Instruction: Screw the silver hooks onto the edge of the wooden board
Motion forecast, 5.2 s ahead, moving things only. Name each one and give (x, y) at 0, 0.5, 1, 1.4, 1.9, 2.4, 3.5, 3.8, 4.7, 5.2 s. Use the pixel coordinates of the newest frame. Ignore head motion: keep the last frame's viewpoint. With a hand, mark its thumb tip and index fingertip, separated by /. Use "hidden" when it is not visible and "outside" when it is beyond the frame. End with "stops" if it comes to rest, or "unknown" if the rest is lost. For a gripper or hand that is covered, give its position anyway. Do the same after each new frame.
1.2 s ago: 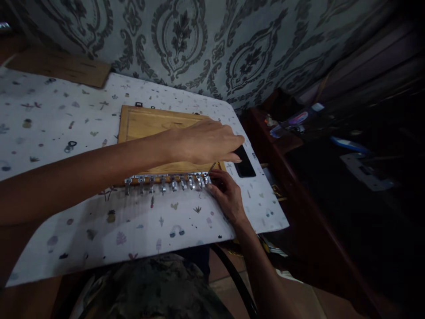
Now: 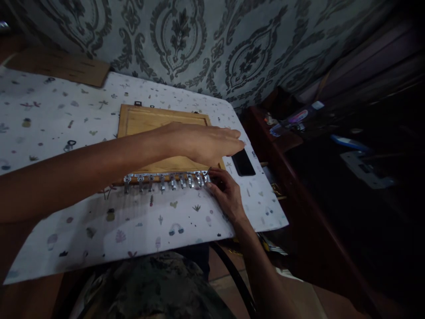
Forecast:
yellow and black screwdriver: (214, 164) (217, 164) (221, 164) (221, 165) (234, 155) (220, 163) (218, 164) (218, 164) (220, 164) (222, 163)
left hand: (213, 156)/(226, 159) (228, 159)/(238, 145) (242, 159)/(236, 150) (237, 160)/(239, 154) (234, 157)/(236, 157) (233, 155)/(233, 152) (232, 155)/(230, 153) (236, 163)/(238, 155) (234, 158)/(227, 155) (229, 157)/(232, 152)

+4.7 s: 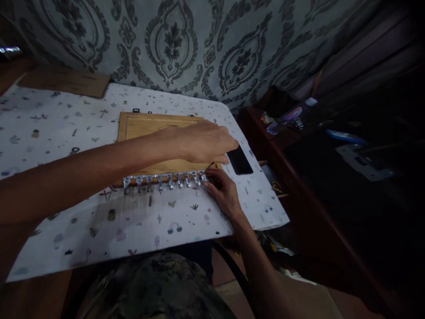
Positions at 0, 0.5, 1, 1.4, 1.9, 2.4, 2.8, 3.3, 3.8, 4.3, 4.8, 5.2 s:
left hand: (224, 156)/(220, 154) (221, 156)/(224, 151) (218, 156)/(223, 157) (231, 159)/(223, 152) (230, 156)/(222, 150) (224, 153)/(218, 147) (217, 147)/(225, 152) (217, 146)/(220, 156) (214, 147)/(220, 156) (223, 154)/(223, 151) (218, 155)/(222, 156) (214, 150)/(218, 159)

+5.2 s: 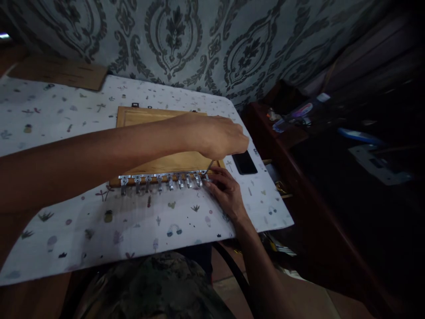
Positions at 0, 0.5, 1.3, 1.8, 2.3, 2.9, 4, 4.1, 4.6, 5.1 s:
yellow and black screwdriver: (212, 161) (210, 163) (209, 168) (213, 166) (217, 164) (249, 155) (242, 159) (241, 160) (254, 168) (263, 169)
left hand: (218, 149)/(222, 159) (215, 144)/(222, 152) (210, 154)/(222, 160) (232, 165)/(231, 173) (218, 156)/(226, 157) (222, 174)/(222, 157) (205, 181)/(203, 175) (206, 181)/(202, 175) (302, 152)/(288, 143) (301, 123)/(281, 134)
right hand: (205, 182)/(204, 178) (205, 182)/(203, 177) (205, 182)/(203, 176) (206, 181)/(205, 178) (222, 171)/(215, 168) (250, 156)/(235, 155) (240, 159)/(232, 162) (238, 161)/(232, 164) (233, 166)/(229, 169) (209, 189)/(211, 191)

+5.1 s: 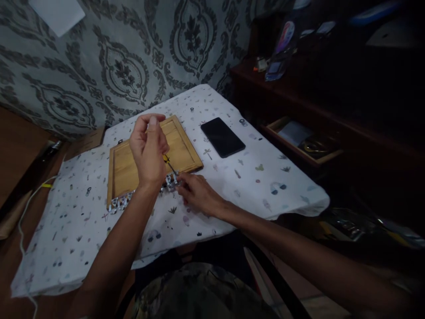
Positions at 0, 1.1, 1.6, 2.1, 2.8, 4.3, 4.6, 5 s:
left hand: (158, 108)/(163, 122) (171, 116)/(168, 117) (179, 114)/(177, 119) (165, 114)/(166, 128) (165, 118)/(165, 129) (163, 115)/(168, 135) (163, 120)/(165, 134) (162, 114)/(166, 135)
right hand: (178, 188)/(177, 190) (180, 186)/(178, 189) (179, 185)/(178, 189) (180, 189)/(178, 192) (173, 187)/(177, 177) stops

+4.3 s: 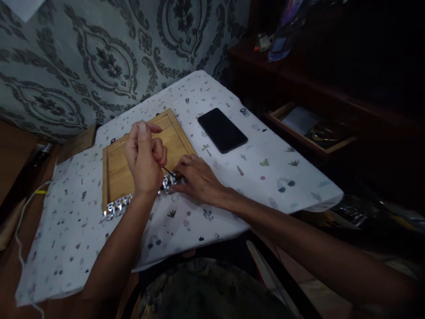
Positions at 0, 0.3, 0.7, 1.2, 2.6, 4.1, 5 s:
left hand: (146, 113)/(157, 136) (148, 118)/(154, 134) (144, 111)/(154, 135) (140, 118)/(149, 136) (133, 116)/(152, 139) (149, 116)/(157, 137) (146, 118)/(152, 138)

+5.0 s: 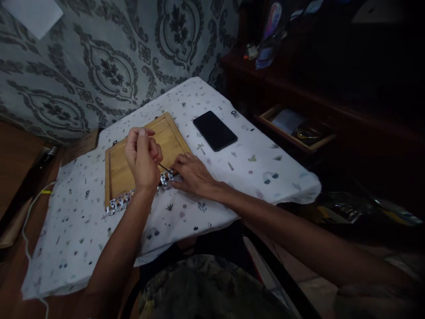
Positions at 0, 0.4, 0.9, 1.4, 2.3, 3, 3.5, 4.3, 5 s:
yellow and black screwdriver: (158, 163) (150, 158) (148, 162) (158, 164) (162, 155) (151, 156) (149, 159) (146, 160) (142, 160)
left hand: (146, 120)/(151, 136) (141, 122)/(142, 136) (127, 125)/(136, 141) (142, 130)/(149, 145) (164, 158)/(160, 159) (156, 158)/(148, 159) (153, 162)/(145, 161) (151, 159)/(145, 160) (143, 161)/(141, 158)

